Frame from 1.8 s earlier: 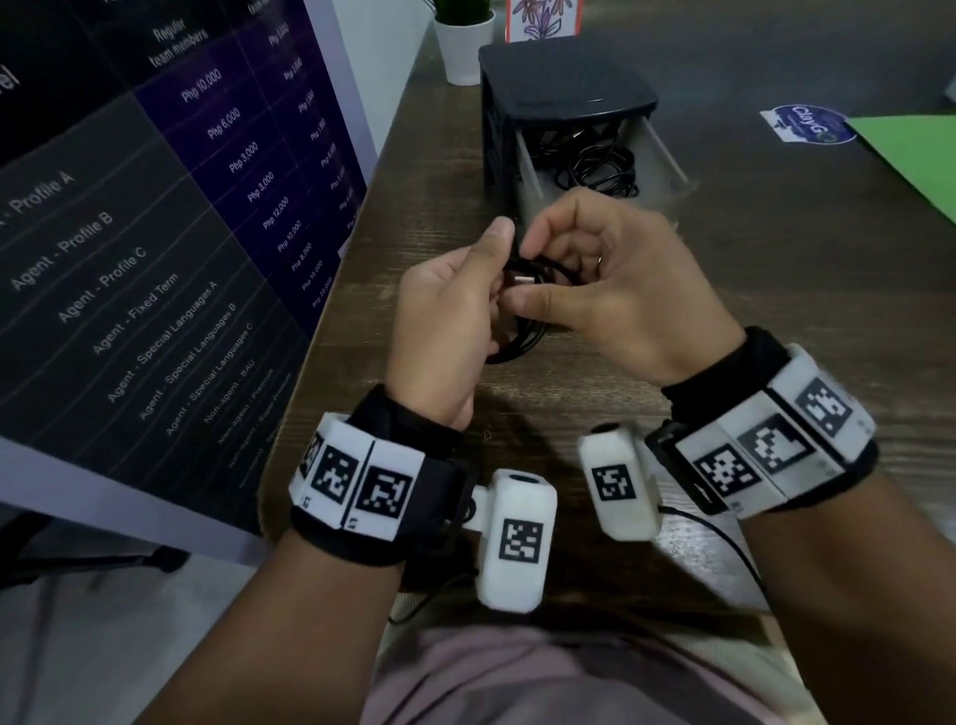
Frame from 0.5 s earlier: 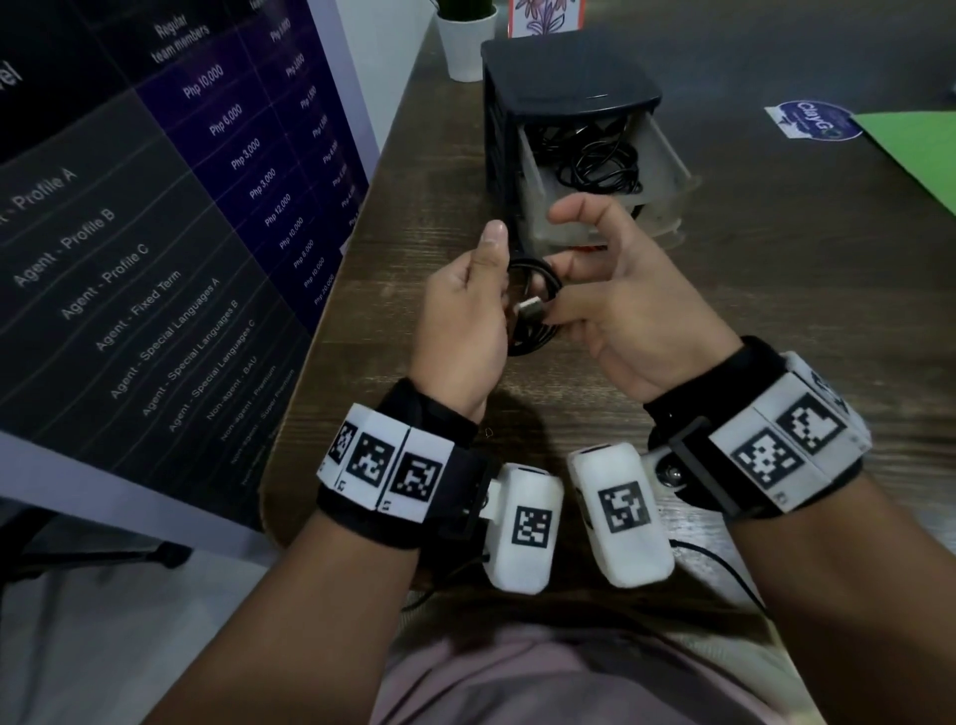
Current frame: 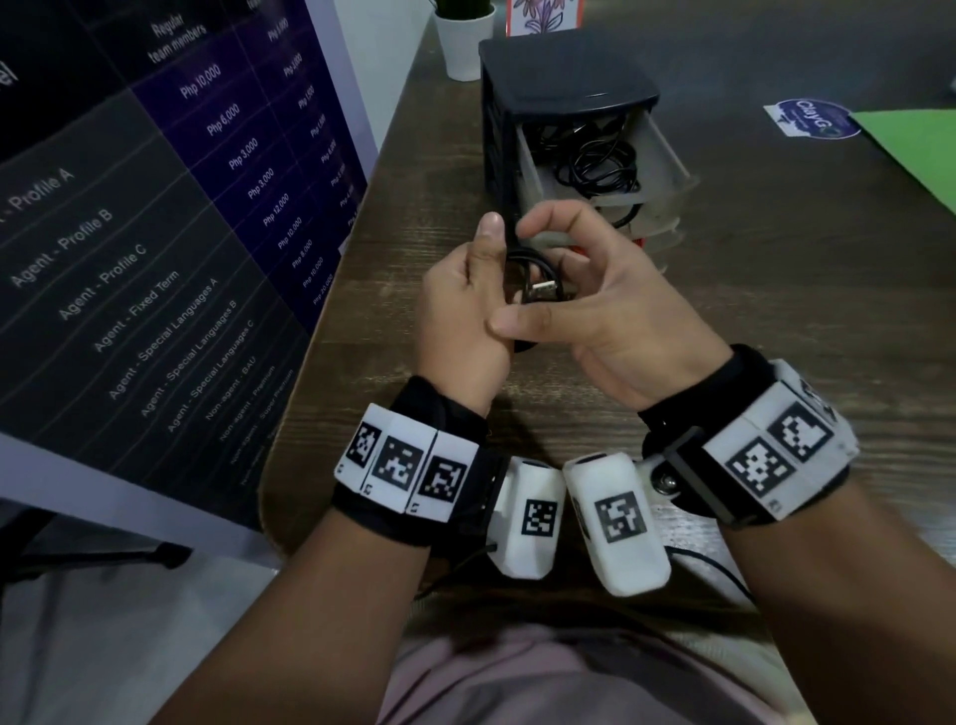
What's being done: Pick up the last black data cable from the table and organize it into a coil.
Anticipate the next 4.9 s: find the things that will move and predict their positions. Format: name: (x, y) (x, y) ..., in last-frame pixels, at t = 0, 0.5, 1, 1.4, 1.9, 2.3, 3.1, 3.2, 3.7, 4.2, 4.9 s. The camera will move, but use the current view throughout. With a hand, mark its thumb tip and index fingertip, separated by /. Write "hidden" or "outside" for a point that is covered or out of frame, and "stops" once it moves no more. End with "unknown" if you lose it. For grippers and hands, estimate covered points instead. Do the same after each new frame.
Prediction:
black USB data cable: (530, 287) (532, 295) (509, 285) (495, 290) (490, 284) (488, 279) (494, 292) (494, 296) (504, 303) (522, 264) (574, 152)
left hand: (490, 217)/(536, 270) (500, 210)/(516, 280) (505, 226)/(489, 282) (482, 217)/(466, 293) (442, 211)/(470, 253) (438, 221)/(495, 254) (467, 205)/(513, 271) (464, 205)/(491, 281) (482, 209)/(502, 282) (487, 187)/(515, 234) (547, 215)/(532, 198)
right hand: (496, 329)/(516, 236) (518, 279)/(528, 218) (527, 292)/(513, 253) (538, 274)/(523, 267) (527, 260)/(518, 248) (518, 299)/(519, 244) (503, 309)/(510, 214) (506, 307)/(510, 210) (513, 322)/(500, 213) (553, 269)/(567, 217) (593, 157)/(594, 141)

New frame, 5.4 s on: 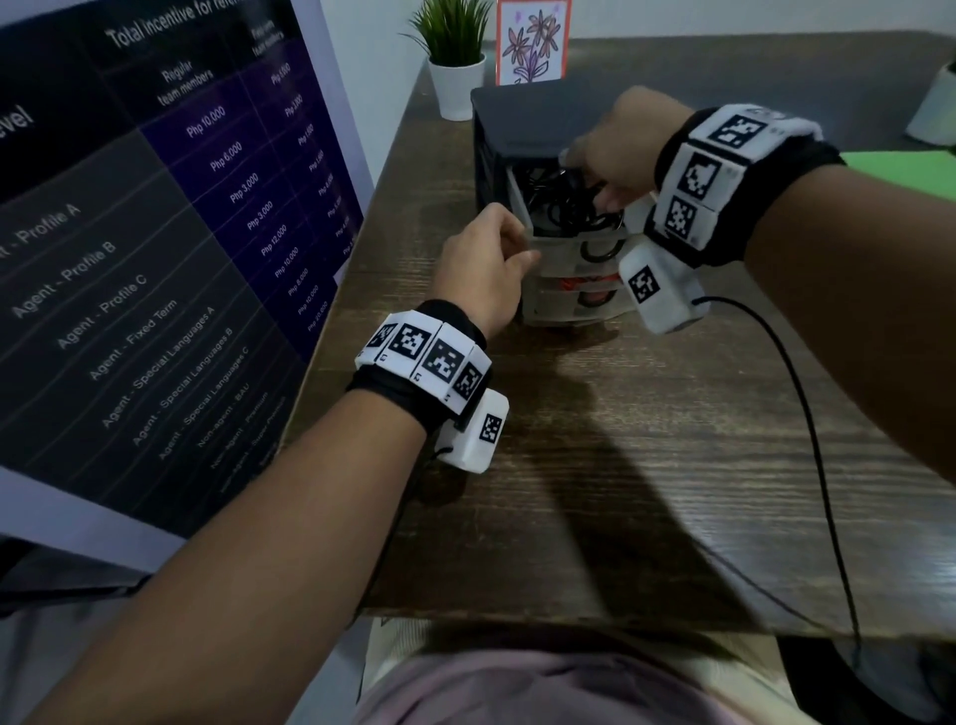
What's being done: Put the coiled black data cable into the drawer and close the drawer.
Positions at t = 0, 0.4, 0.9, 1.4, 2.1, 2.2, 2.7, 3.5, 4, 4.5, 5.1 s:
clear plastic drawer with black cables: (577, 226) (577, 226) (577, 226) (577, 226) (569, 193) (563, 186) (550, 176) stops
clear plastic drawer with red and white cables: (577, 286) (577, 286) (577, 286) (577, 286) (577, 286) (577, 286) (577, 286) (570, 254) (559, 241) (548, 226) (541, 222)
left hand: (533, 245)/(523, 232) (535, 246)/(523, 233) (530, 241)/(519, 230) (493, 133)/(513, 103) (518, 131)/(524, 128) stops
right hand: (568, 154)/(579, 161) (558, 194)/(576, 179) (571, 166)/(535, 171) (555, 170)/(555, 119) (575, 208)/(578, 195) (574, 197)/(574, 186) (555, 171)/(580, 142) (600, 285)/(588, 277) (575, 257)/(571, 254) (563, 220)/(579, 213) (545, 225)/(577, 228)

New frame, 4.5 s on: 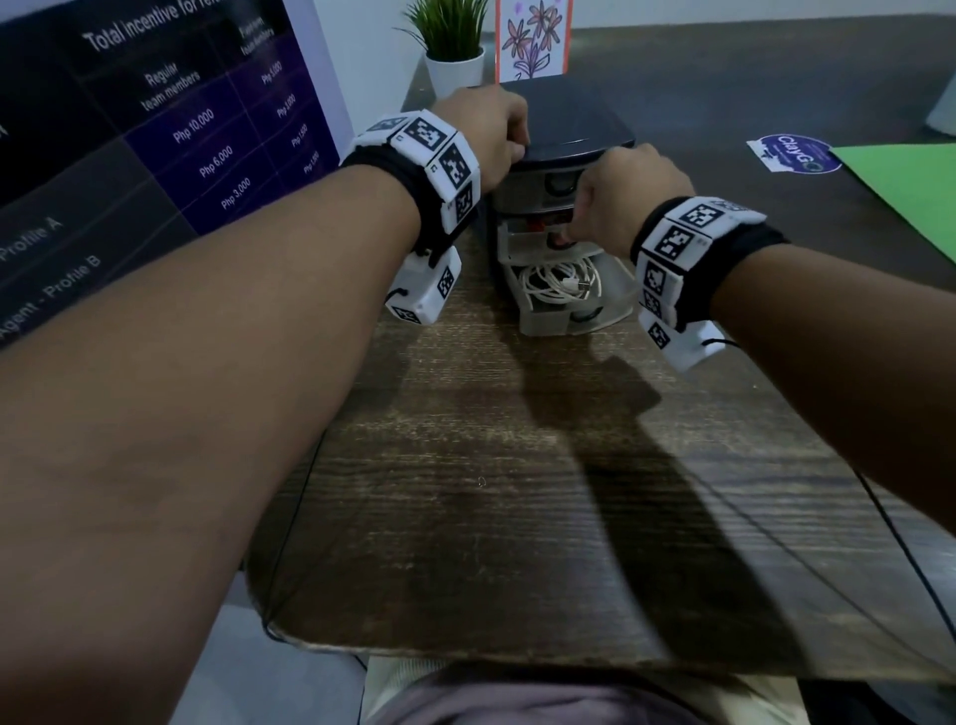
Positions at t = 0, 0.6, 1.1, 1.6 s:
clear plastic drawer with white cables: (571, 294) (571, 294) (568, 295) (546, 269)
right hand: (566, 228)/(583, 220) (547, 234)/(581, 236) (597, 311)/(592, 314) (565, 267)/(546, 262)

